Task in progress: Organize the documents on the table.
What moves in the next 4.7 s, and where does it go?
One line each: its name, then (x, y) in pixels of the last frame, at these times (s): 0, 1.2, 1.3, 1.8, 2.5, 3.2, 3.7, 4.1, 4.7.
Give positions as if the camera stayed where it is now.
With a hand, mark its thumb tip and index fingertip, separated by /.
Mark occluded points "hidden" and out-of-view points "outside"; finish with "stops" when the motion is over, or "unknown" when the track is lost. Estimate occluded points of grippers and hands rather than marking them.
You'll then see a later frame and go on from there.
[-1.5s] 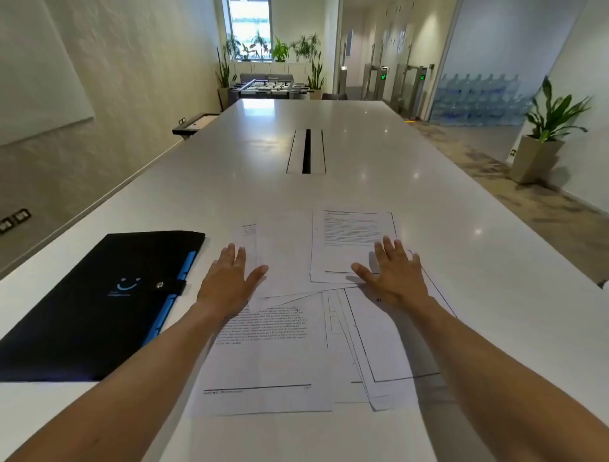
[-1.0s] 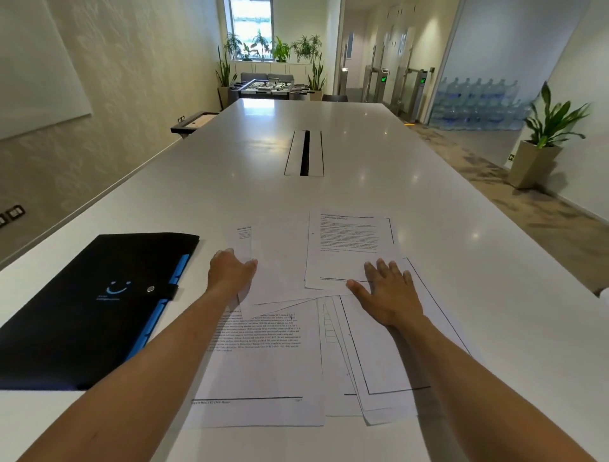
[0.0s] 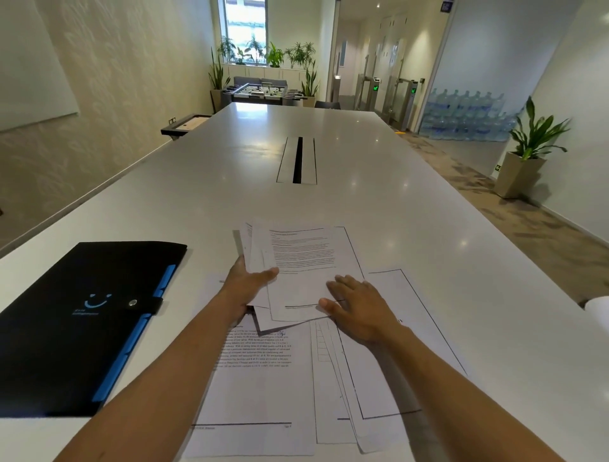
stack of printed text pages: (306, 273) (324, 234) (327, 213) (321, 249) (323, 241) (331, 254) (335, 316) (331, 319) (335, 314)
printed sheet with hexagonal logo: (252, 379) (252, 379) (252, 379) (252, 379) (252, 379) (252, 379) (252, 379) (238, 372) (220, 343)
left hand: (279, 271)/(265, 258) (277, 268)/(274, 228) (276, 250)/(270, 211) (285, 227)/(280, 212) (274, 203)/(267, 195) (267, 227)/(259, 224) (252, 322)/(205, 288) (248, 326)/(202, 279) (226, 291)/(225, 269)
right hand: (325, 299)/(329, 285) (360, 245)/(368, 219) (366, 227)/(377, 200) (354, 260)/(365, 230) (361, 242)/(381, 212) (366, 249)/(379, 229) (362, 309)/(366, 288) (360, 311)/(365, 293) (364, 304)/(366, 282)

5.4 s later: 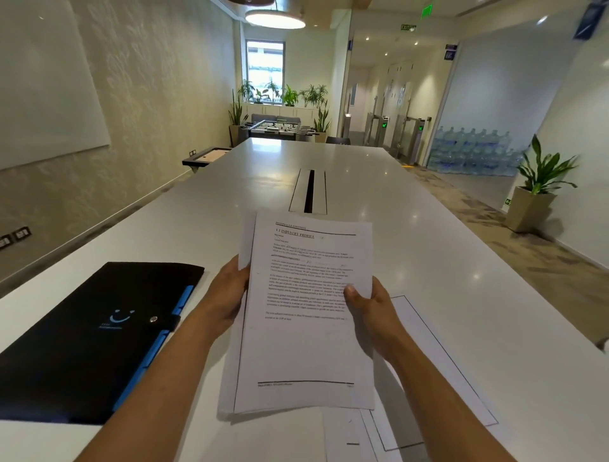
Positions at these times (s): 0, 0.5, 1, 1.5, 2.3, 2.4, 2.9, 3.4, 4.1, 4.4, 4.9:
stack of printed text pages: (307, 305) (313, 260) (319, 265) (270, 297) (261, 320) (262, 321) (261, 319) (261, 321) (263, 323) (255, 327) hidden
paper stack with bibliography page: (400, 386) (400, 386) (400, 386) (400, 386) (378, 366) (375, 367) (375, 368) (370, 367) (375, 341) (354, 292) (302, 336)
left hand: (263, 257)/(271, 249) (277, 234)/(266, 215) (291, 270)/(286, 258) (246, 287)/(241, 277) (235, 312)/(225, 301) (235, 312)/(225, 300) (236, 311)/(226, 300) (236, 312)/(225, 301) (240, 314)/(235, 301) (256, 315)/(251, 303) (261, 300)/(259, 306)
right hand: (345, 285)/(345, 273) (355, 250)/(365, 241) (346, 283)/(363, 267) (400, 318)/(428, 312) (378, 351)/(428, 319) (381, 350)/(424, 322) (407, 356)/(426, 351) (398, 355)/(424, 333) (420, 293)/(421, 273) (405, 270)/(404, 253) (343, 319)/(350, 311)

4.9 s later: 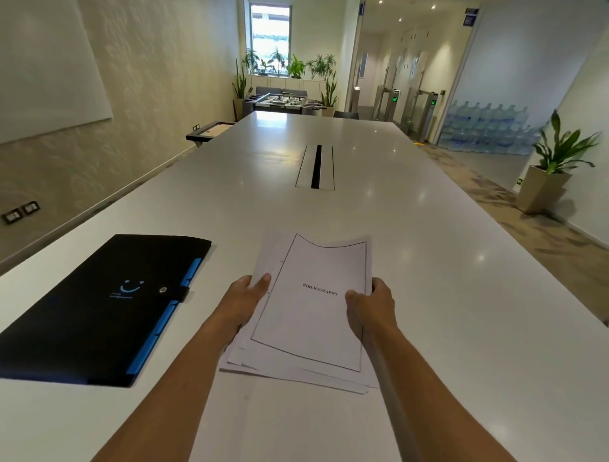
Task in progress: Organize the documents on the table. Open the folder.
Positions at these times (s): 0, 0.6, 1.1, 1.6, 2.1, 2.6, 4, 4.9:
paper stack with bibliography page: (314, 305) (330, 254) (344, 246) (342, 247) (343, 249) (341, 246) (326, 284) (322, 301)
left hand: (268, 274)/(266, 279) (286, 260)/(281, 238) (301, 225)/(286, 197) (299, 239)/(293, 213) (306, 201)/(284, 132) (291, 193)/(277, 151) (280, 302)/(272, 278) (247, 295)/(238, 280)
right hand: (350, 294)/(357, 286) (363, 258)/(365, 239) (382, 244)/(397, 216) (382, 258)/(385, 234) (389, 207)/(434, 143) (401, 206)/(428, 155) (375, 317)/(372, 300) (340, 309)/(349, 288)

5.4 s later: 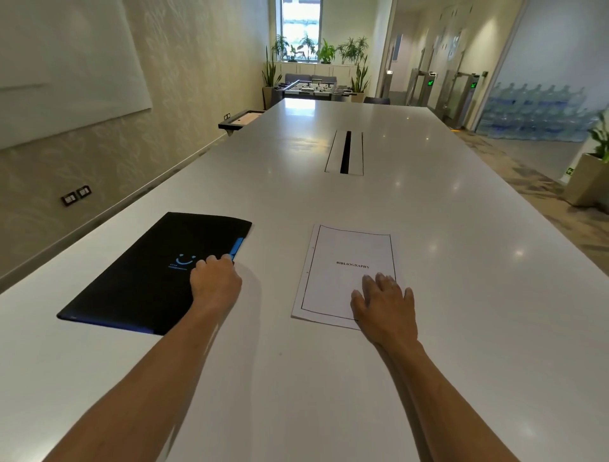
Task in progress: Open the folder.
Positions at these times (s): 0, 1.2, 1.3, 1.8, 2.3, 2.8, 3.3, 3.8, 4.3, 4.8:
black and blue smiley folder: (167, 269) (220, 275) (221, 276) (220, 275) (220, 275) (215, 274) (233, 255) (239, 249) (238, 246) (247, 251)
left hand: (233, 266)/(225, 260) (256, 268)/(257, 255) (255, 269)/(256, 255) (256, 272)/(258, 254) (261, 268)/(258, 255) (277, 273)/(275, 258) (254, 223)/(252, 218) (279, 243)/(243, 198) (248, 237)/(238, 197) (254, 225)/(264, 185)
right hand: (359, 291)/(368, 275) (281, 269)/(291, 264) (269, 270)/(278, 267) (265, 270)/(269, 263) (267, 257)/(271, 248) (295, 256)/(295, 252) (301, 235)/(301, 225) (301, 231)/(304, 221) (300, 229)/(303, 218) (298, 230)/(313, 225)

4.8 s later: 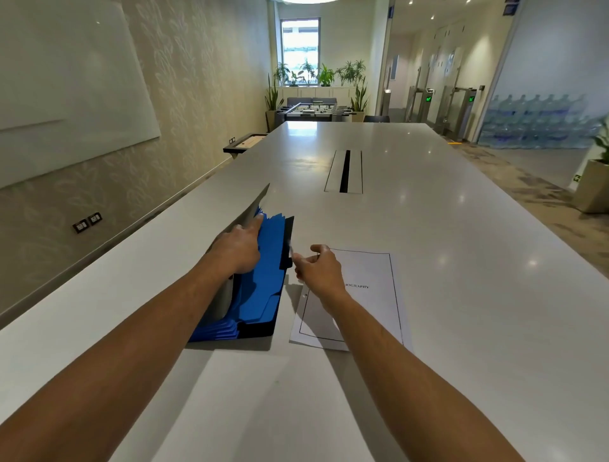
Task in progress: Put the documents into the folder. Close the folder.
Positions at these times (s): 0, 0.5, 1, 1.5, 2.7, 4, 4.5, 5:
paper stack with bibliography page: (354, 293) (349, 295) (352, 296) (350, 295) (332, 268) (351, 332) hidden hidden
black and blue smiley folder: (243, 276) (231, 290) (233, 290) (231, 290) (256, 285) (313, 296) (315, 302) (318, 303)
left hand: (250, 250)/(260, 210) (284, 284)/(277, 284) (308, 297)/(279, 283) (309, 299)/(281, 286) (288, 266)/(289, 273) (356, 268)/(347, 270) (371, 288)/(370, 270) (378, 300)/(362, 306)
right hand: (295, 253)/(310, 247) (367, 277)/(387, 271) (379, 285)/(398, 297) (382, 293)/(389, 295) (367, 267)/(370, 251) (352, 288)/(361, 268) (365, 293)/(369, 280) (375, 284)/(381, 275)

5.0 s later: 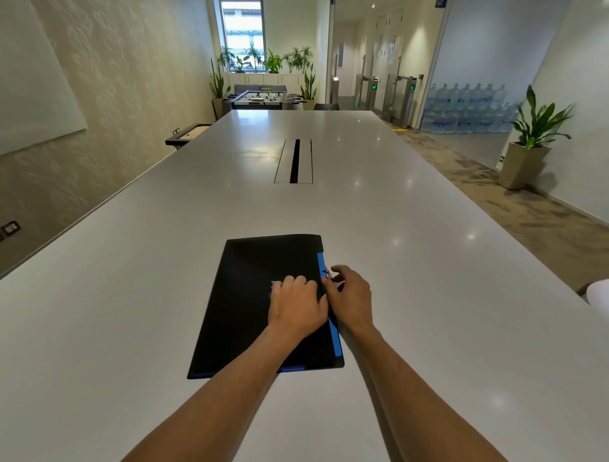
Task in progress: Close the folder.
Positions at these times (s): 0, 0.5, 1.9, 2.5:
black and blue smiley folder: (268, 302) (268, 302) (272, 279) (255, 214)
left hand: (328, 292)/(314, 299) (311, 289)/(316, 285) (231, 277)/(220, 260) (219, 220)/(220, 209)
right hand: (325, 276)/(331, 266) (319, 287)/(315, 283) (312, 287)/(325, 283) (284, 223)/(296, 219)

